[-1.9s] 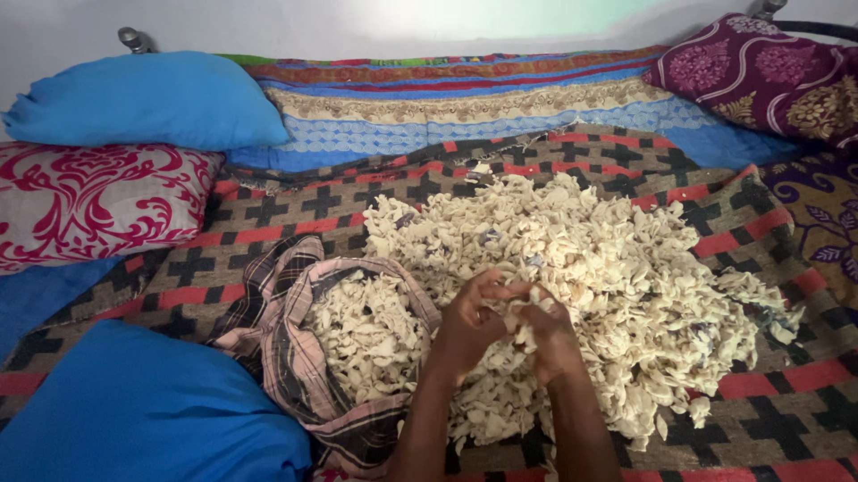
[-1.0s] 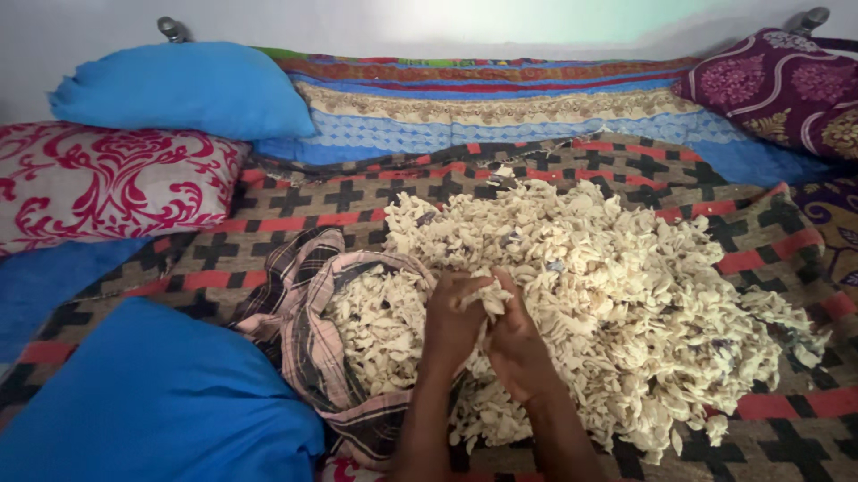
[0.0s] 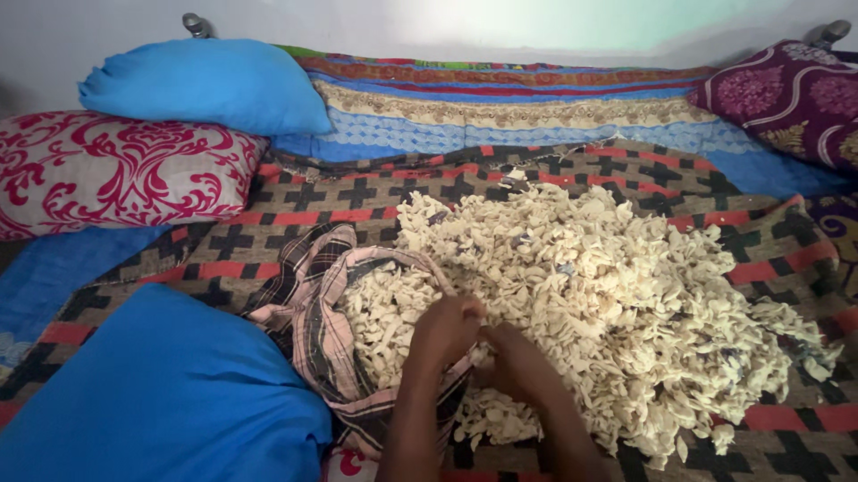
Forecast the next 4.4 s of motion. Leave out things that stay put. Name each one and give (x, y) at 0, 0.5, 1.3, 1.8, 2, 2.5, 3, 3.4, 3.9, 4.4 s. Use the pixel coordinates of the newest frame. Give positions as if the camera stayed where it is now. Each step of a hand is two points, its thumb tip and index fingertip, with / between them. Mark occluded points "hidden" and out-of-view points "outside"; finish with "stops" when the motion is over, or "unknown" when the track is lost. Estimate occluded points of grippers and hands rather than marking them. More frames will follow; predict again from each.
small tuft of cream cotton: (483, 325) (500, 321) (506, 305) (510, 313) (512, 311) (512, 312) (519, 309) (518, 316) (523, 313) (520, 309)
left hand: (475, 320)/(478, 318) (487, 312)/(488, 313) (492, 297)/(496, 294) (504, 303)/(505, 306) (504, 298)/(505, 303) (506, 302)/(509, 307) (481, 292)/(483, 291) (507, 296)/(512, 298) (516, 308)/(525, 300) (516, 306)/(521, 295)
right hand: (476, 380)/(472, 339) (501, 331)/(502, 320) (518, 314)/(516, 307) (517, 315)/(518, 316) (516, 313)/(517, 313) (517, 314)/(515, 312) (530, 315)/(534, 315) (530, 321)/(535, 317) (537, 316)/(540, 313) (527, 307)/(530, 303)

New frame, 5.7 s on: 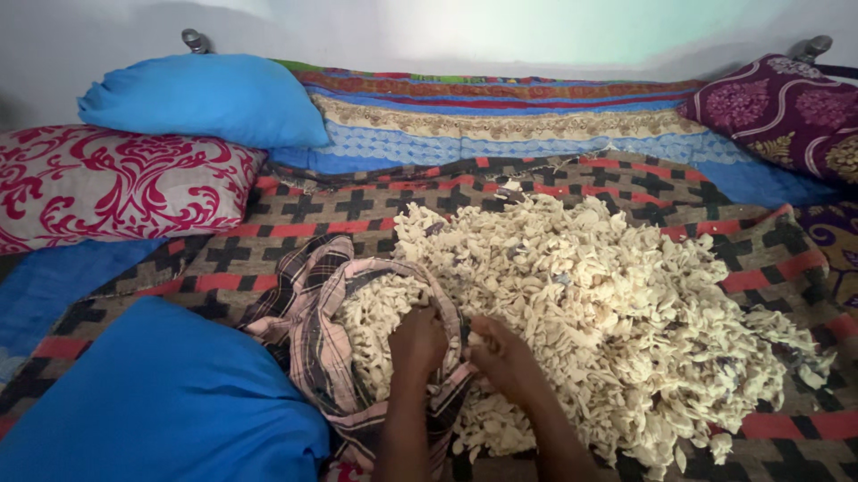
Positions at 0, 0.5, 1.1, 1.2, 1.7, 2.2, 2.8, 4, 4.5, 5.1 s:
left hand: (435, 323)/(438, 315) (430, 299)/(429, 295) (445, 293)/(446, 283) (452, 299)/(454, 290) (462, 301)/(463, 291) (491, 320)/(486, 308) (506, 318)/(510, 308) (531, 309)/(527, 292) (526, 312)/(527, 306) (543, 337)/(533, 299)
right hand: (471, 348)/(477, 322) (485, 337)/(478, 324) (483, 335)/(482, 334) (468, 338)/(470, 328) (491, 327)/(484, 324) (493, 320)/(479, 313) (568, 313)/(568, 306) (572, 328)/(566, 315) (565, 319)/(566, 303) (570, 307)/(561, 307)

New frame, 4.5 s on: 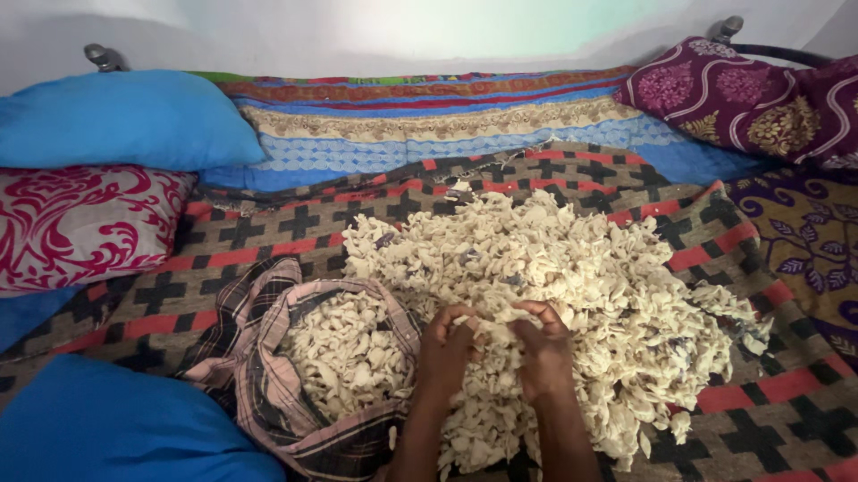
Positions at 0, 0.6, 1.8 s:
left hand: (475, 320)/(476, 313) (493, 345)/(481, 305) (467, 325)/(473, 309)
right hand: (514, 324)/(513, 307) (517, 311)/(509, 311) (499, 324)/(499, 321)

